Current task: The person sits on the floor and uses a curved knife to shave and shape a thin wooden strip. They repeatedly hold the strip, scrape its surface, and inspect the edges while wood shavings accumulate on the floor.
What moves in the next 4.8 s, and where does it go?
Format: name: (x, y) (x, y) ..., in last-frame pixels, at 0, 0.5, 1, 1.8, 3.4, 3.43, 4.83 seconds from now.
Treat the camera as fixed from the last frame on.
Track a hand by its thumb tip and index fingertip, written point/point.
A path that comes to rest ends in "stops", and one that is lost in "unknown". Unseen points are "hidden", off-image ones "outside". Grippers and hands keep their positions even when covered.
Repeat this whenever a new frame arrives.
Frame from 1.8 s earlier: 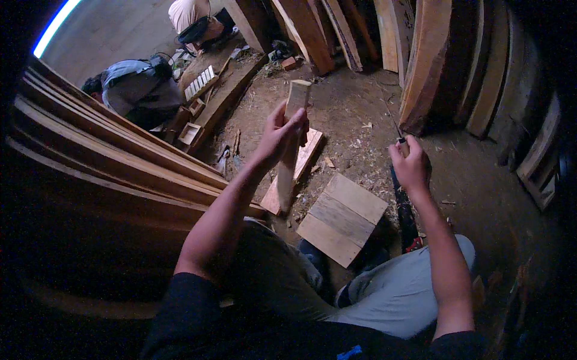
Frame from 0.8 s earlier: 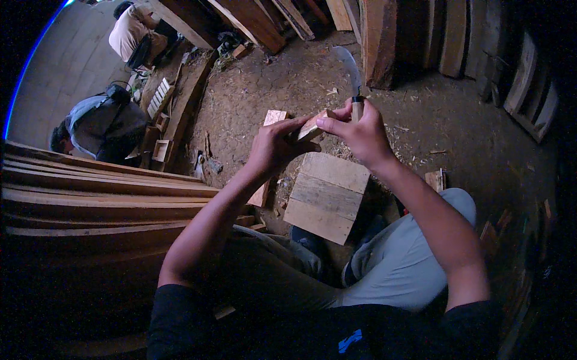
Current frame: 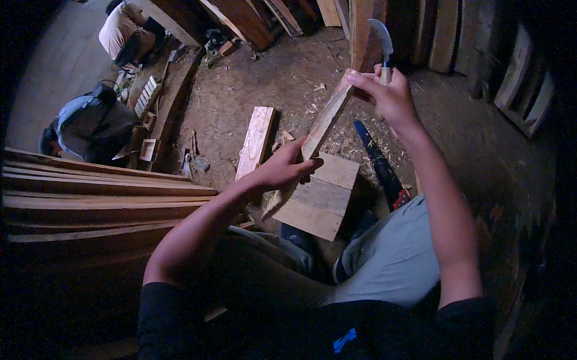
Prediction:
serrated wooden strip: (311, 146) (314, 204) (291, 227) (338, 249) (361, 256) (361, 256) (350, 263)
curved knife: (387, 59) (354, 107) (334, 171) (346, 192) (354, 203) (354, 203) (349, 205)
left hand: (321, 162)/(318, 151) (332, 175)/(327, 178) (314, 204)/(309, 209) (337, 216)/(338, 221) (347, 217)/(347, 223) (347, 217)/(348, 223) (344, 223)/(351, 227)
right hand: (354, 72)/(371, 75) (337, 112)/(352, 122) (345, 177)/(346, 166) (350, 200)/(360, 192) (370, 206)/(372, 202) (369, 206)/(371, 203) (370, 217)/(369, 214)

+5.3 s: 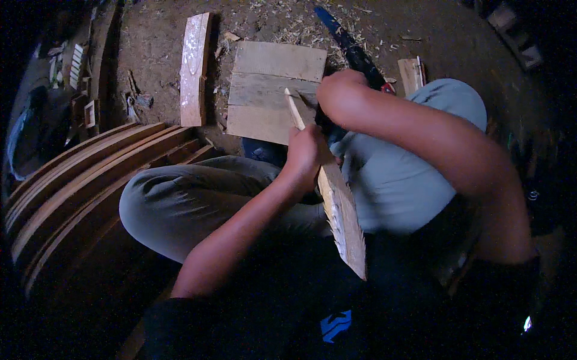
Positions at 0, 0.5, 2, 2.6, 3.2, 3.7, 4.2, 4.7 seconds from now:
serrated wooden strip: (331, 178) (332, 181) (335, 177) (335, 175) (334, 174) (352, 170) (349, 169) (354, 167)
curved knife: (314, 97) (311, 96) (317, 98) (321, 99) (322, 91) (324, 93) (331, 94) (322, 93)
right hand: (351, 114)/(343, 106) (344, 122)/(337, 109) (343, 125)/(339, 109) (350, 119)/(345, 108) (350, 103)/(348, 98) (348, 104)/(348, 103) (353, 98)/(355, 97) (344, 102)/(346, 97)

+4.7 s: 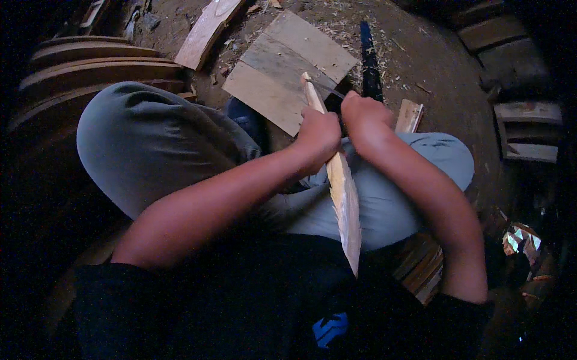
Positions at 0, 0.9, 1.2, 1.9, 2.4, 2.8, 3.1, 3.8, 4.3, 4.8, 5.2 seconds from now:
serrated wooden strip: (338, 171) (333, 172) (329, 173) (319, 171) stops
curved knife: (338, 94) (333, 87) (335, 91) (333, 88) (331, 86) (332, 93) (328, 88) (328, 88) (331, 87) (325, 82) (336, 80)
left hand: (334, 120)/(320, 121) (334, 119)/(334, 124) (330, 116)/(321, 115) (328, 114)/(330, 124) (327, 116)/(332, 125) (328, 115)/(327, 124) (329, 116)/(332, 125) (330, 119)/(329, 124) (326, 123)/(321, 123) (332, 119)/(328, 122) (327, 116)/(318, 118)
right hand: (355, 110)/(356, 107) (350, 111)/(349, 104) (356, 117)/(352, 106) (356, 113)/(353, 103) (349, 117)/(344, 108) (350, 123)/(347, 110) (350, 121)/(346, 109) (342, 122)/(338, 110) (353, 113)/(348, 103) (340, 109)/(339, 98) (359, 98)/(355, 92)

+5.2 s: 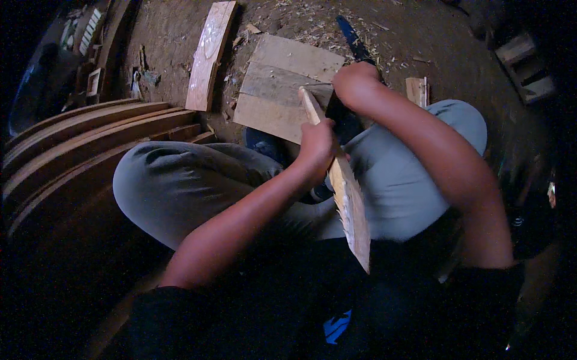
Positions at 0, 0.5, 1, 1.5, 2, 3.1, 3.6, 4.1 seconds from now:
serrated wooden strip: (342, 175) (345, 173) (356, 166) (356, 166) (357, 167) (351, 168) (349, 172) (340, 171)
curved knife: (328, 85) (321, 87) (337, 75) (346, 99) (340, 88) (346, 98) (348, 104) (339, 95)
left hand: (330, 121)/(325, 126) (327, 117)/(332, 125) (332, 118)/(329, 127) (343, 125)/(344, 133) (344, 123)/(335, 132) (339, 119)/(341, 128) (336, 120)/(342, 132) (335, 124)/(338, 131)
right hand: (354, 94)/(350, 90) (349, 99)/(346, 95) (347, 77)/(366, 81) (355, 98)/(379, 108) (346, 86)/(368, 94) (353, 95)/(375, 109) (356, 109)/(374, 118) (345, 102)/(359, 105)

